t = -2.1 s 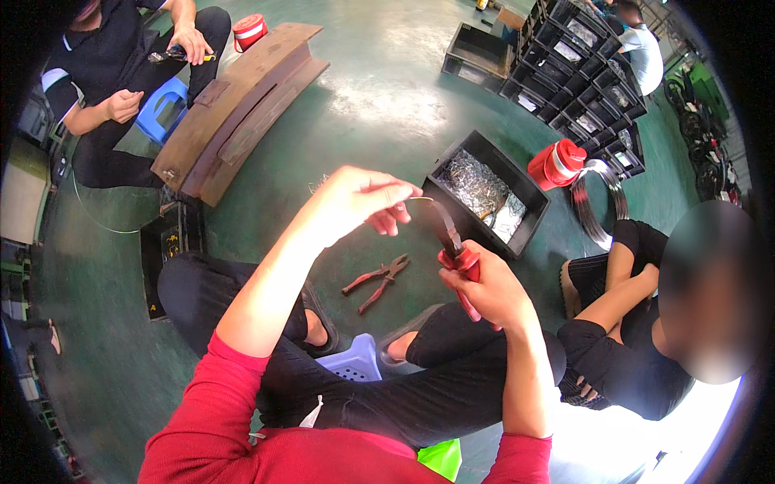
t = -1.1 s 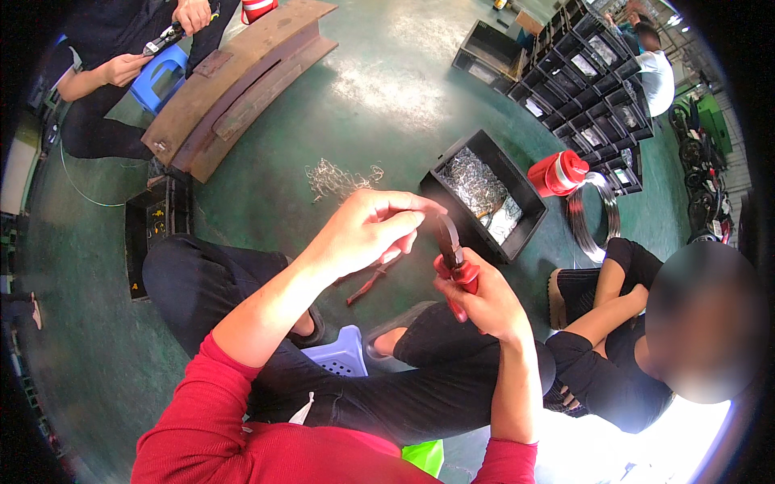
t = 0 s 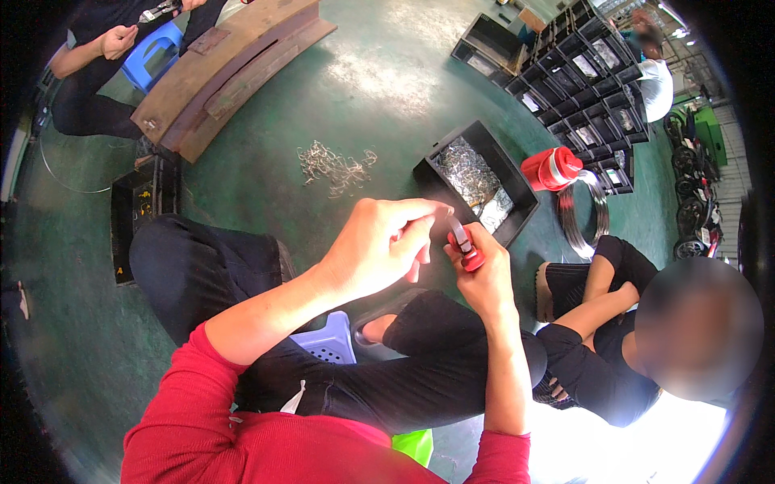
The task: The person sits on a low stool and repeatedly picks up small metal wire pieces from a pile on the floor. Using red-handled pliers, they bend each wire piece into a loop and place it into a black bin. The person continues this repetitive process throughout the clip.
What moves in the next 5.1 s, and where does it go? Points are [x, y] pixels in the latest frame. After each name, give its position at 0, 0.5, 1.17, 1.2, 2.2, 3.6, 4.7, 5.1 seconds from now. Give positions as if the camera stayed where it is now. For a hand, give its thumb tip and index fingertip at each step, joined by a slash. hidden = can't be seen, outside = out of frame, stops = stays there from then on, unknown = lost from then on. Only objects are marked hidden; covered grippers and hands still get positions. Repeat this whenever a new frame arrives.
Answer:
red-handled pliers: [465, 246] [464, 239] [427, 264] [427, 263] [457, 242] [439, 252] [468, 214] [480, 205]
small metal wire piece: [448, 211] [444, 206] [423, 162] [425, 161] [439, 193] [417, 182] hidden hidden
left hand: [428, 219]/[445, 214] [427, 219]/[446, 207] [417, 172]/[435, 164] [418, 172]/[436, 163] [419, 202]/[435, 199] [404, 187]/[422, 186] [321, 70]/[312, 49] [334, 119]/[340, 102]
right hand: [451, 249]/[459, 239] [462, 244]/[463, 225] [420, 283]/[395, 264] [420, 284]/[393, 266] [438, 256]/[448, 242] [423, 275]/[421, 255] [440, 226]/[438, 212] [455, 210]/[452, 194]

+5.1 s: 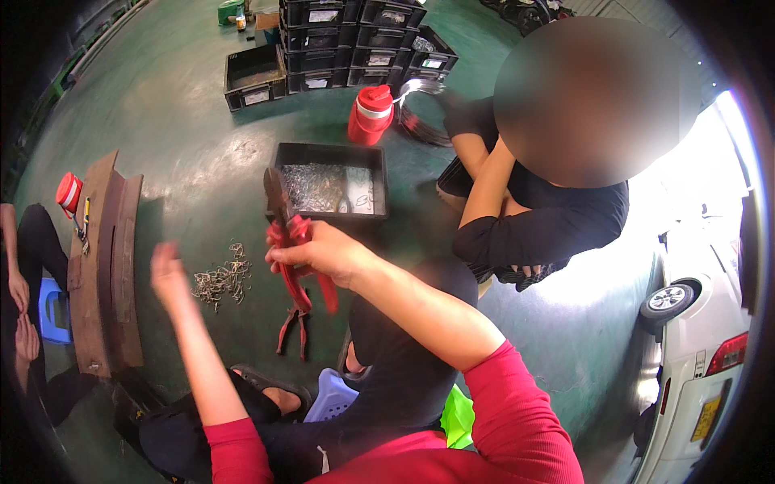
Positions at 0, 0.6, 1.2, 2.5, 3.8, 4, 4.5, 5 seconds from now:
red-handled pliers: [288, 230] [259, 237] [320, 255] [372, 297] [369, 294] [363, 289] [350, 298] [289, 248]
small metal wire piece: hidden hidden hidden hidden hidden hidden [235, 258] [189, 217]
left hand: [177, 262]/[171, 246] [359, 352]/[361, 327] [344, 344]/[352, 310] [236, 260]/[236, 253] [239, 247]/[232, 249] [246, 249]/[240, 252] [237, 256]/[234, 256] [190, 222]/[195, 217]
right hand: [270, 256]/[267, 243] [244, 272]/[239, 255] [344, 264]/[331, 248] [389, 292]/[373, 281] [385, 288]/[371, 278] [374, 280]/[367, 278] [362, 297]/[358, 288] [283, 272]/[280, 263]

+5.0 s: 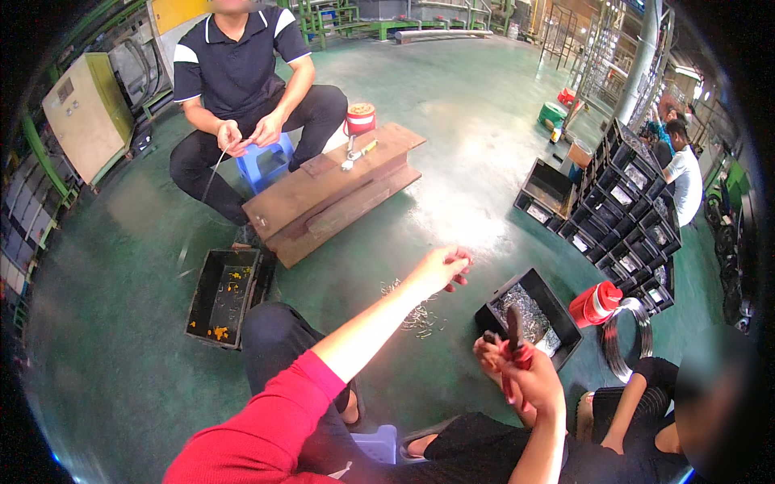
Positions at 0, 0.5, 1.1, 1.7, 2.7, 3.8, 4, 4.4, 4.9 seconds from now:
red-handled pliers: [516, 350] [507, 345] [487, 346] [488, 350] [471, 347] [481, 352] stops
small metal wire piece: [466, 257] [459, 273] [470, 297] [470, 304] [452, 302] [462, 318] [467, 319] stops
left hand: [465, 261]/[469, 261] [452, 277]/[457, 278] [460, 295]/[473, 296] [461, 304]/[474, 305] [446, 299]/[458, 301] [454, 319]/[463, 321] [456, 321]/[466, 321] stops
right hand: [499, 358]/[498, 350] [485, 364]/[488, 349] [472, 361]/[474, 352] [472, 366]/[473, 357] [458, 366]/[468, 357] [469, 363]/[475, 355] [473, 363]/[479, 358] [476, 356]/[481, 352] [480, 352]/[487, 346]

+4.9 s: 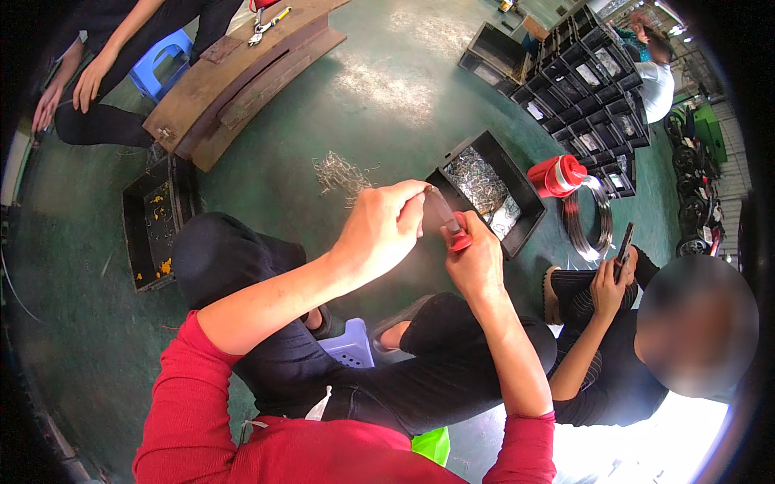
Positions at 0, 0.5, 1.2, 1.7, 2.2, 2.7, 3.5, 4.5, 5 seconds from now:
red-handled pliers: [454, 231] [440, 247] [444, 245] [464, 229] [457, 243] [466, 246] [459, 251] [460, 254] [456, 244]
small metal wire piece: [429, 188] [415, 150] [429, 159] [438, 175] [441, 173] [441, 178] [433, 197] stops
left hand: [422, 196]/[431, 194] [410, 149]/[427, 145] [418, 154]/[441, 147] [428, 178]/[439, 184] [430, 190]/[447, 168] [428, 187]/[445, 180] [422, 197]/[438, 197] [420, 210]/[435, 210] [422, 207]/[440, 207]
right hand: [446, 233]/[454, 225] [426, 264]/[405, 251] [428, 260]/[413, 256] [449, 238]/[462, 228] [437, 255]/[437, 252] [443, 258]/[449, 254] [442, 272]/[444, 256] [435, 273]/[439, 261] [438, 258]/[441, 248]

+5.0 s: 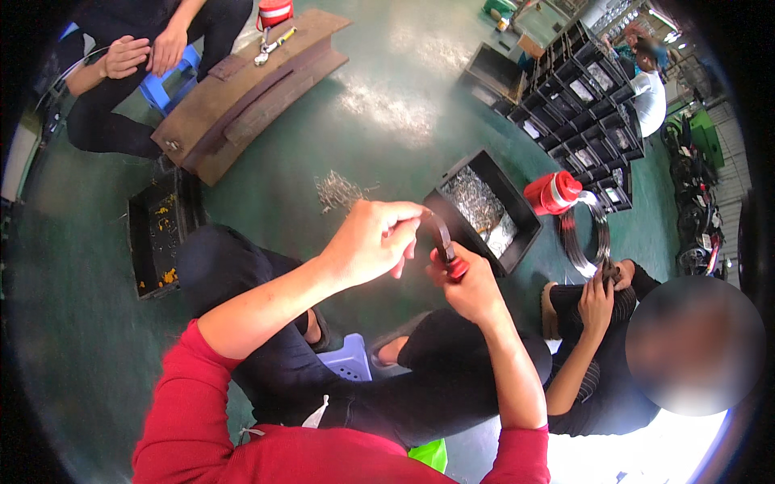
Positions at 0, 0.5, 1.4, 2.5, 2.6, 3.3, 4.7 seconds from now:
red-handled pliers: [449, 259] [461, 303] [432, 316] [446, 352] [445, 350] [466, 287] [475, 274]
small metal wire piece: hidden hidden hidden hidden hidden [429, 154] [443, 221]
left hand: [416, 223]/[433, 222] [384, 203]/[390, 200] [340, 255]/[338, 249] [366, 196]/[363, 191] [367, 195]/[363, 189] [423, 161]/[425, 167] [440, 218]/[444, 199]
right hand: [433, 272]/[435, 262] [473, 311]/[477, 302] [445, 317]/[448, 311] [460, 348]/[461, 342] [459, 347]/[460, 341] [470, 298]/[470, 285] [459, 290]/[465, 280]

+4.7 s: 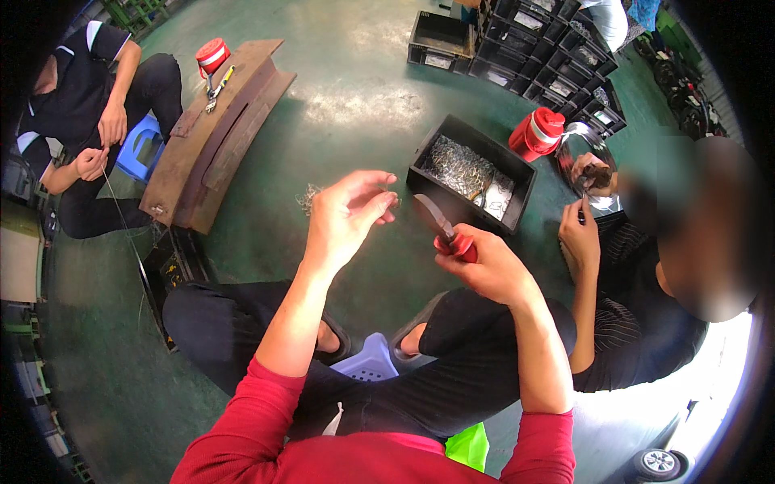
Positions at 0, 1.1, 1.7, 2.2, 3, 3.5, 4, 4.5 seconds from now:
red-handled pliers: [453, 241] [452, 246] [465, 244] [466, 235] [455, 224] [422, 258] [437, 259] [431, 269]
small metal wire piece: [395, 197] [416, 200] [432, 209] [434, 201] [416, 182] [396, 169] [414, 188] [411, 192]
left hand: [390, 195]/[389, 174] [402, 204]/[421, 198] [411, 216]/[430, 208] [409, 210]/[424, 198] [400, 190]/[412, 180] [384, 177]/[401, 162] [393, 190]/[416, 177] [389, 194]/[413, 180]
right hand: [439, 262]/[445, 251] [438, 264]/[441, 252] [448, 256]/[456, 244] [448, 237]/[456, 227] [446, 235]/[447, 218] [410, 274]/[396, 272] [422, 268]/[412, 283] [423, 283]/[400, 280]

